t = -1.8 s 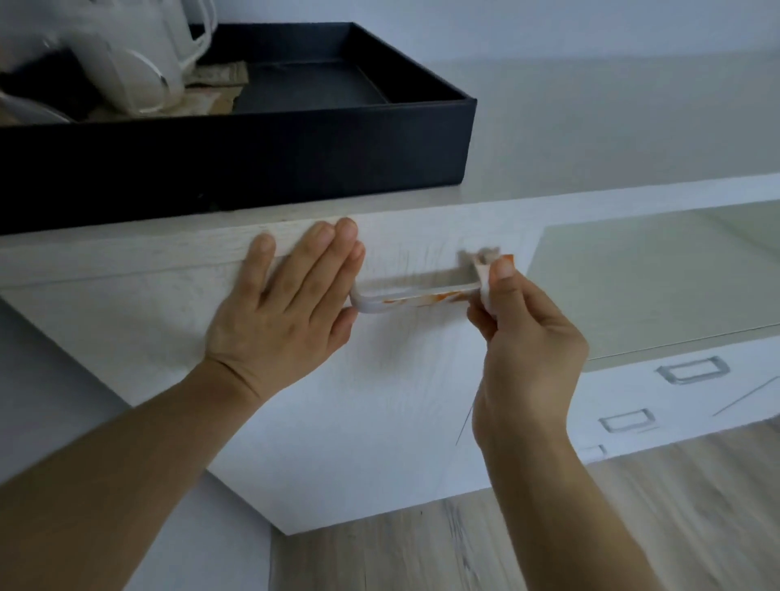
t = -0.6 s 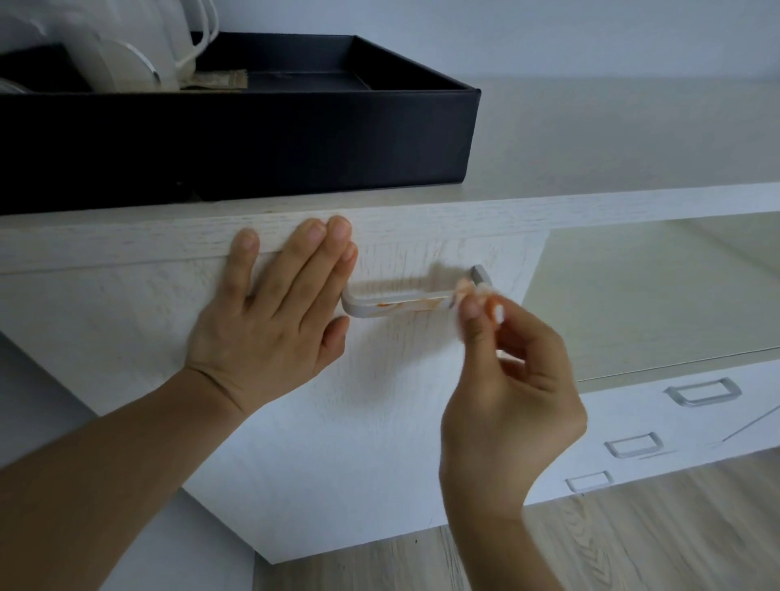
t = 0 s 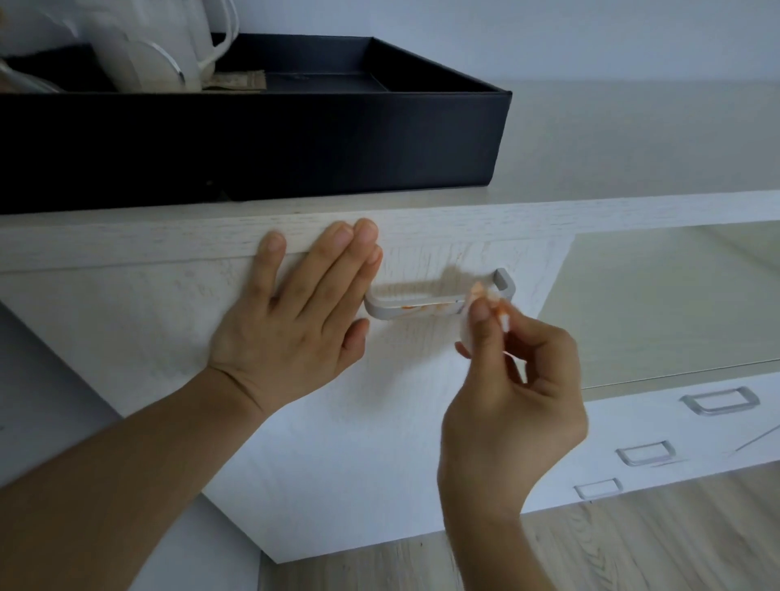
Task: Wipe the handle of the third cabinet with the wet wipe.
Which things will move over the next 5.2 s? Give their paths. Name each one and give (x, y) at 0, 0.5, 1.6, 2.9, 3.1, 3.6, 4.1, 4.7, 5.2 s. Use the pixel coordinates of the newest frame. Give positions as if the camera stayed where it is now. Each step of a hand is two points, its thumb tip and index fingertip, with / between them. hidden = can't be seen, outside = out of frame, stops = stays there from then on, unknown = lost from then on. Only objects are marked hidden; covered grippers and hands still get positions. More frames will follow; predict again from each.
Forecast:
white wet wipe with orange stains: (483, 305) (459, 304) (407, 313) (377, 298) (359, 298) (377, 301) (425, 319) (499, 303) (514, 282)
left hand: (363, 305)/(363, 233) (363, 306)/(361, 232) (316, 307)/(322, 238) (318, 319)/(323, 250) (318, 319)/(323, 251) (314, 315)/(322, 247) (313, 316)/(318, 248) stops
right hand: (480, 300)/(483, 311) (462, 303)/(468, 299) (413, 308)/(422, 313) (371, 298)/(392, 311) (354, 299)/(369, 311) (379, 294)/(402, 313) (419, 294)/(436, 312) (503, 284)/(512, 291) (521, 269)/(512, 263)

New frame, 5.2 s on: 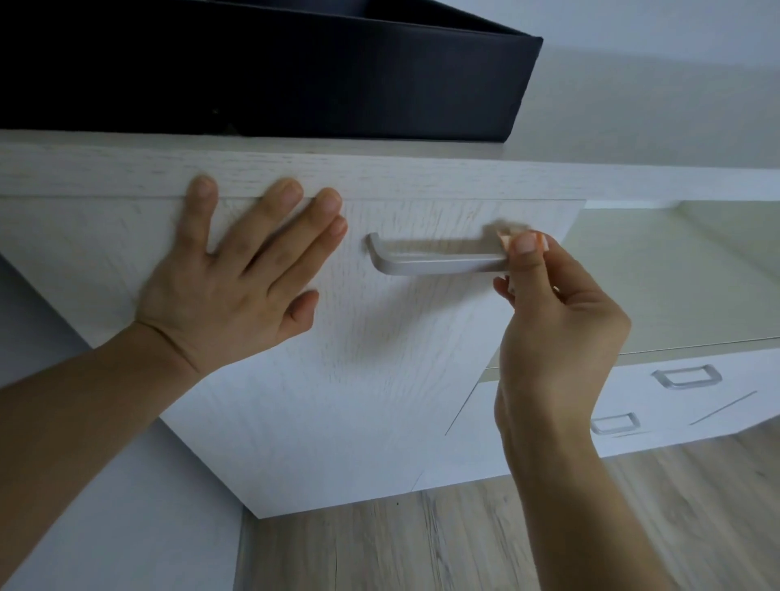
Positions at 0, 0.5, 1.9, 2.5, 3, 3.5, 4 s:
white wet wipe with orange stains: (522, 245) (466, 270) hidden hidden hidden hidden hidden
right hand: (531, 232)/(520, 226) (460, 269)/(461, 264) unknown

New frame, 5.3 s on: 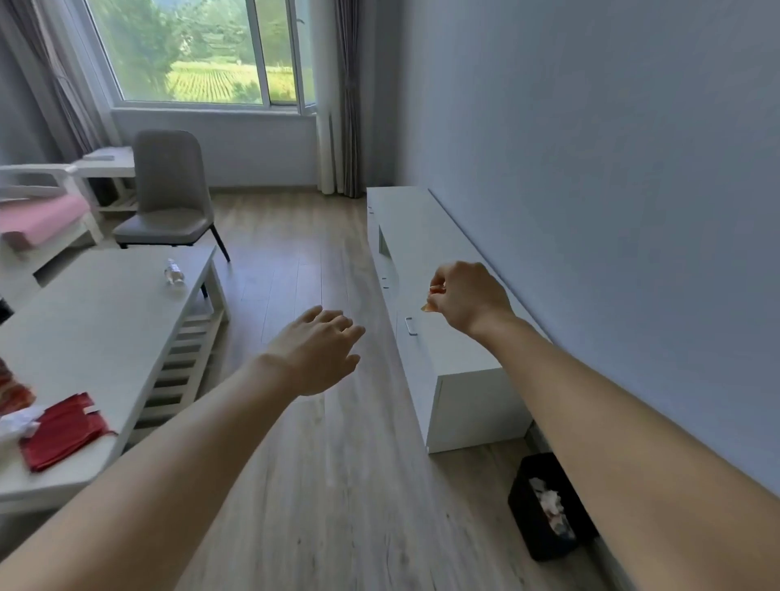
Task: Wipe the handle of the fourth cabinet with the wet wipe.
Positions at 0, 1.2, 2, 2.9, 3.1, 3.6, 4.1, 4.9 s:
white wet wipe with orange stains: (429, 302) (393, 271) (400, 321) (408, 336) (412, 337) (411, 337) (409, 336) (405, 334)
left hand: (364, 347)/(369, 317) (362, 271)/(373, 269) (403, 331)/(409, 315) (408, 329)/(411, 316) stops
right hand: (436, 291)/(435, 294) (396, 272)/(394, 274) (397, 322)/(400, 321) (408, 336)/(410, 334) (411, 336)/(415, 336) (412, 336)/(414, 334) (410, 335)/(411, 334) (407, 331)/(405, 333)

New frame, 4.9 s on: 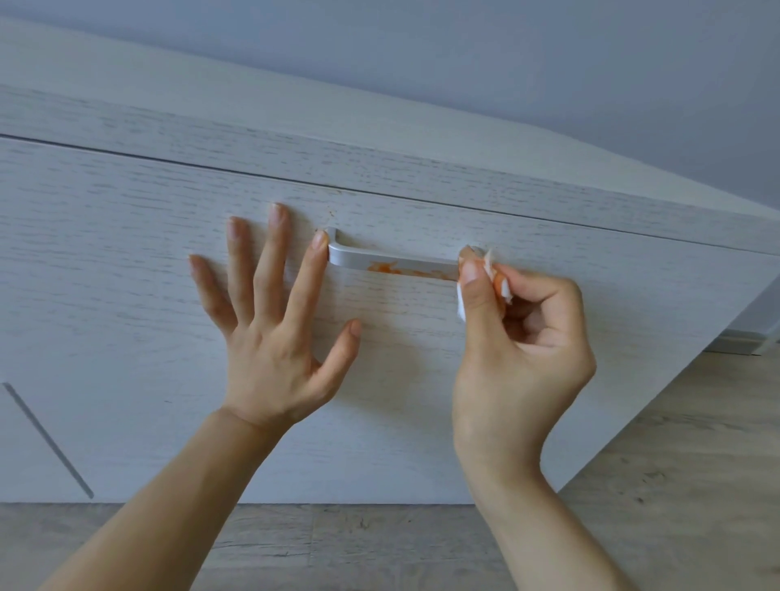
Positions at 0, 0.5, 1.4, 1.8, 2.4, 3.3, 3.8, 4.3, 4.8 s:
white wet wipe with orange stains: (485, 283) (449, 290) (400, 289) (373, 284) (360, 275) (300, 276) (333, 264) (324, 260) (469, 287)
left hand: (356, 303)/(319, 217) (356, 304)/(316, 221) (318, 297)/(298, 217) (308, 290)/(281, 210) (304, 292)/(279, 209) (306, 291)/(284, 211) (293, 288)/(261, 205) stops
right hand: (471, 263)/(493, 276) (443, 266)/(453, 278) (405, 266)/(415, 268) (383, 254)/(393, 262) (368, 246)/(377, 257) (303, 252)/(313, 245) (325, 237)/(337, 248) (318, 236)/(326, 254) (477, 264)/(473, 261)

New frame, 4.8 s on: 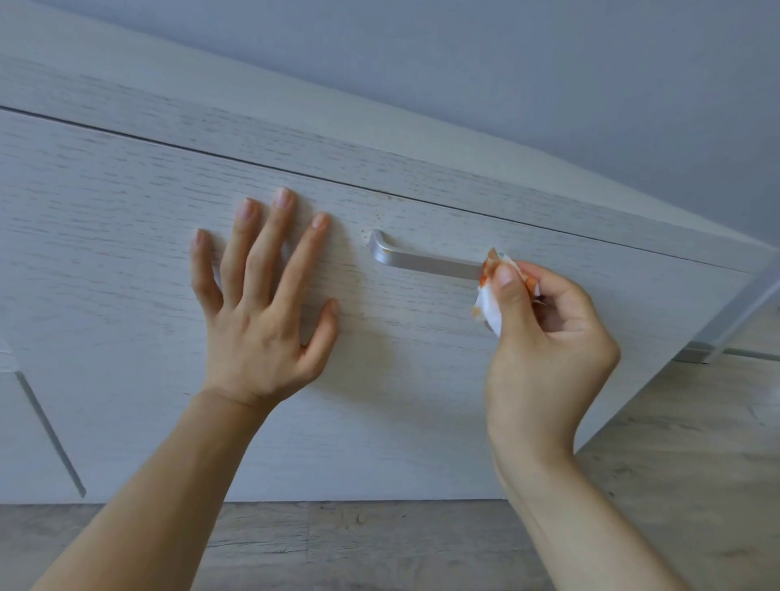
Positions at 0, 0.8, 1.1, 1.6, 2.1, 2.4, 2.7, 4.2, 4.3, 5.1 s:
white wet wipe with orange stains: (500, 289) (434, 263) (385, 253) (327, 289) outside outside outside outside outside outside
left hand: (330, 287)/(309, 206) (328, 297)/(310, 210) (308, 304)/(297, 218) (205, 359)/(210, 265) outside outside outside outside outside outside
right hand: (507, 269)/(505, 266) (422, 262)/(429, 246) (378, 247)/(379, 242) (316, 270)/(322, 258) outside outside outside outside outside outside

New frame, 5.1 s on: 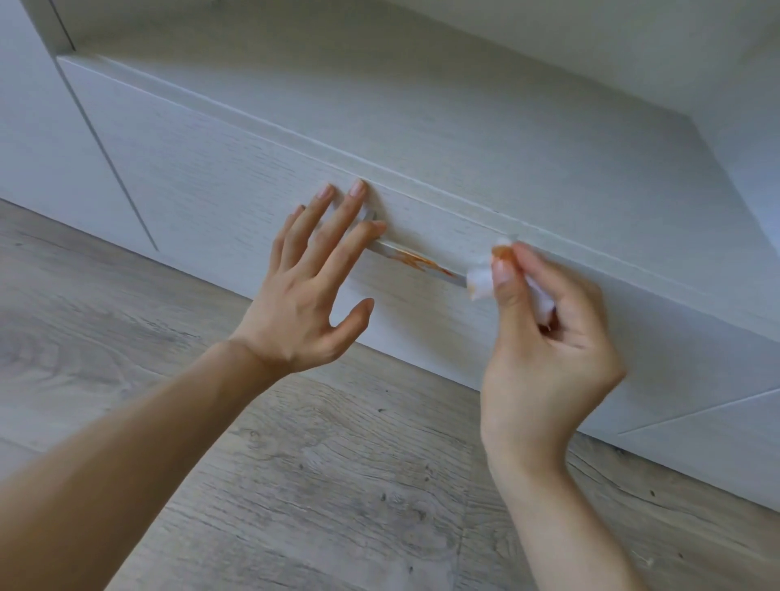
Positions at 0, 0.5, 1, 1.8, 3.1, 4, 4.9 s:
white wet wipe with orange stains: (500, 277) (467, 265) (455, 267) (449, 254) (430, 252) (426, 252) (415, 245)
left hand: (375, 289)/(376, 213) (375, 292)/(376, 214) (375, 289)/(376, 213) (370, 289)/(373, 213) (368, 289)/(372, 210) (370, 289)/(373, 208) (356, 275)/(325, 184)
right hand: (499, 268)/(520, 247) (481, 270)/(488, 252) (455, 263)/(468, 234) (446, 265)/(447, 243) (436, 265)/(431, 236) (440, 263)/(439, 235) (423, 255)/(429, 227)

